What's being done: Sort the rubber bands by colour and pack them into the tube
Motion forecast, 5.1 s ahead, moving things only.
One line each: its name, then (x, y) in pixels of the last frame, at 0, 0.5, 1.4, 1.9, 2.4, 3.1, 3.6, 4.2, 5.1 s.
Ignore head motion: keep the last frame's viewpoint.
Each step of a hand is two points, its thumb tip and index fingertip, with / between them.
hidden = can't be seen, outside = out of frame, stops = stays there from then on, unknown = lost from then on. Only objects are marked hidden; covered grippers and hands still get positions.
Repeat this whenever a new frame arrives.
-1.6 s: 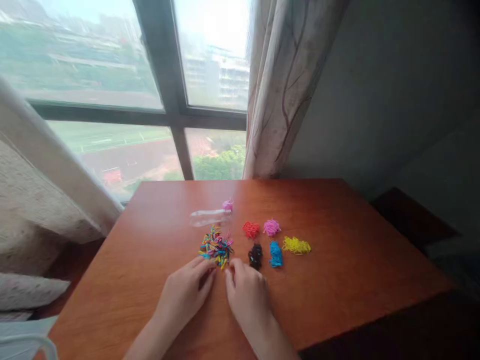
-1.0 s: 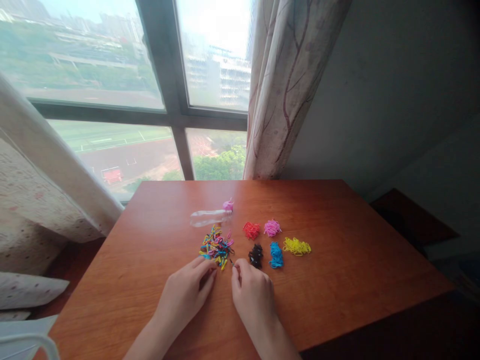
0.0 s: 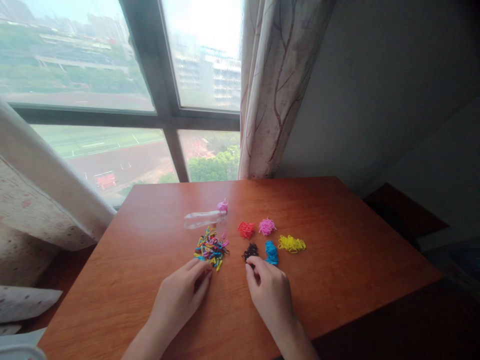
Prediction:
blue rubber band: hidden hidden hidden hidden hidden (216, 263) (217, 266) (265, 259) (274, 258)
left hand: (208, 274)/(212, 275) (208, 275)/(212, 276) (209, 280)/(218, 281) (208, 274)/(214, 274) (204, 273)/(213, 265) (201, 269)/(204, 269) (202, 271)/(205, 271) (206, 273)/(210, 273) (207, 273)/(212, 273)
right hand: (253, 265)/(246, 267) (222, 274)/(221, 275) (227, 285)/(223, 283) (229, 281)/(224, 283) (228, 281)/(224, 283) (220, 269)/(219, 270) (224, 271)/(219, 272) (268, 264)/(266, 268) (279, 261)/(275, 260)

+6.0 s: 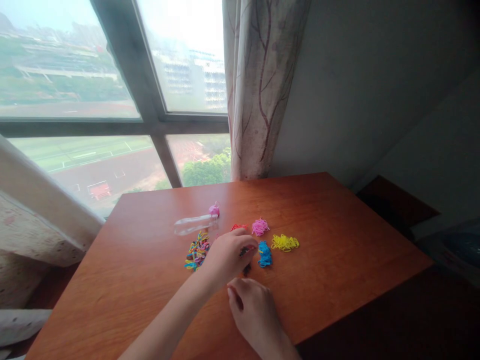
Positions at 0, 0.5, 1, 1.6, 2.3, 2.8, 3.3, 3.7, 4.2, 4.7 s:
yellow rubber band: (257, 247) (282, 236) hidden hidden hidden hidden hidden hidden hidden hidden
black rubber band: hidden hidden hidden hidden (212, 275) (240, 265) (247, 262) hidden hidden hidden
left hand: (252, 250)/(257, 253) (279, 236)/(279, 238) (224, 252)/(227, 255) (196, 281)/(202, 278) (196, 281)/(203, 280) (197, 282)/(203, 282) (197, 281)/(203, 281) (198, 281)/(204, 280) (198, 282)/(204, 280) (197, 286)/(202, 289)
right hand: (237, 289)/(231, 295) (237, 293)/(231, 297) (232, 290)/(228, 296) (216, 285)/(213, 289) (218, 278)/(214, 284) (249, 269)/(243, 273) (254, 265)/(247, 268) (228, 286)/(222, 293) (219, 288)/(214, 293) (221, 289)/(215, 295)

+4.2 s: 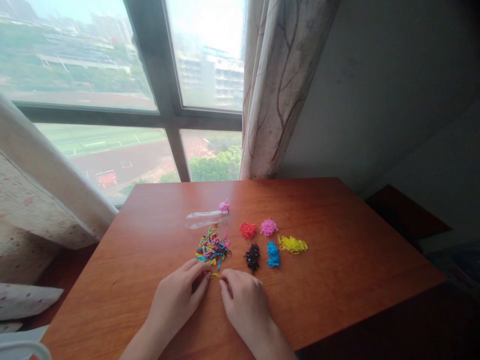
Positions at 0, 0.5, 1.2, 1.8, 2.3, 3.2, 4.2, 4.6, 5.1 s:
yellow rubber band: (215, 275) (216, 275) (290, 239) hidden hidden hidden hidden hidden hidden
blue rubber band: (219, 267) (219, 267) hidden hidden (219, 265) (253, 264) hidden hidden hidden
left hand: (207, 275)/(213, 274) (206, 278)/(211, 282) (284, 238)/(285, 242) (232, 249)/(236, 251) (208, 273)/(213, 273) (208, 274)/(213, 274) (209, 274)/(213, 275) (208, 271)/(212, 269) (212, 265)/(210, 270)
right hand: (228, 283)/(222, 287) (229, 283)/(224, 289) (238, 292)/(232, 295) (236, 287)/(230, 292) (223, 276)/(223, 272) (259, 271)/(254, 276) (259, 271)/(252, 274) (233, 286)/(228, 292) (234, 287)/(229, 293)

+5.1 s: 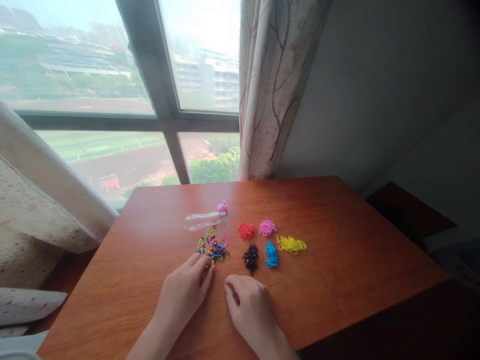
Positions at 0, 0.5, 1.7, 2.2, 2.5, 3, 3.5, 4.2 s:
yellow rubber band: (211, 263) (212, 267) (272, 240) (286, 233) hidden hidden hidden hidden
left hand: (210, 266)/(209, 272) (206, 269)/(208, 268) (267, 240)/(269, 244) (288, 231)/(288, 223) (232, 237)/(235, 237) (203, 252)/(209, 247) (195, 267)/(199, 264) (198, 272)/(204, 269)
right hand: (233, 288)/(228, 294) (233, 288)/(228, 294) (235, 286)/(231, 294) (236, 288)/(232, 294) (236, 289)/(229, 294) (232, 279)/(227, 268) (219, 274)/(215, 260) (226, 277)/(221, 275)

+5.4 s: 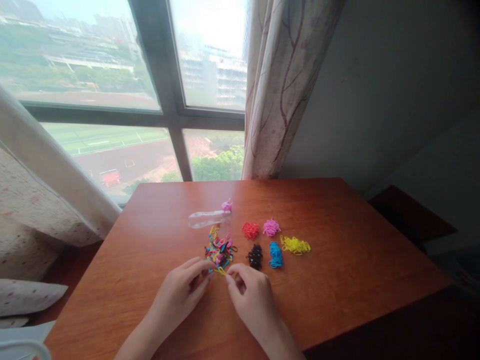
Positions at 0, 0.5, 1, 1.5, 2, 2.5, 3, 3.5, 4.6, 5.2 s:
yellow rubber band: (222, 271) (301, 249) (305, 247) hidden hidden hidden hidden hidden hidden hidden
blue rubber band: hidden hidden hidden (210, 269) (210, 268) (211, 268) (223, 268) (280, 256) hidden hidden
left hand: (208, 274)/(217, 272) (208, 274)/(216, 272) (209, 273)/(216, 271) (205, 271)/(211, 269) (207, 272)/(210, 273) (208, 270)/(210, 275) (221, 266)/(224, 269) (277, 254)/(277, 257) (206, 276)/(211, 275) (204, 276)/(208, 274)
right hand: (233, 278)/(226, 280) (304, 252)/(303, 254) (310, 250)/(307, 249) (266, 264)/(259, 265) (238, 282)/(232, 286) (237, 282)/(232, 289) (237, 287)/(232, 294) (243, 299)/(238, 304) (231, 281)/(228, 283) (228, 276)/(224, 279)

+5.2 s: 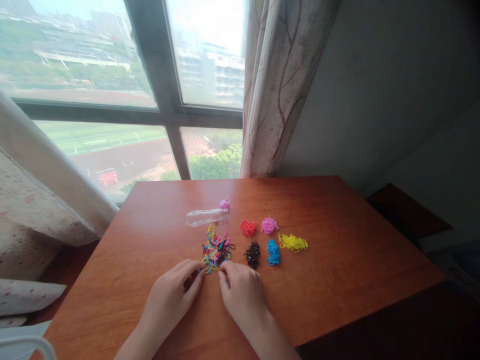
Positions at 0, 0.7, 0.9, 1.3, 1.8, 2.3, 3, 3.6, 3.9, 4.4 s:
yellow rubber band: (217, 269) (278, 247) (304, 240) (302, 244) hidden hidden hidden hidden hidden hidden
yellow rubber band: hidden hidden hidden hidden (207, 269) (208, 270) (214, 275) (214, 278) (214, 276) (213, 270)
left hand: (201, 274)/(206, 272) (201, 273)/(205, 271) (201, 274)/(205, 271) (202, 273)/(206, 271) (204, 275)/(206, 275) (203, 275)/(206, 274) (208, 278)/(212, 281) (209, 279)/(213, 283) (208, 278)/(210, 282) (207, 275)/(208, 279)
right hand: (226, 274)/(222, 276) (283, 254)/(281, 255) (310, 245)/(308, 246) (307, 246)/(305, 246) (251, 272)/(245, 276) (230, 285)/(225, 292) (226, 279)/(221, 281) (226, 279)/(222, 283) (226, 280)/(224, 285) (232, 284)/(227, 289)

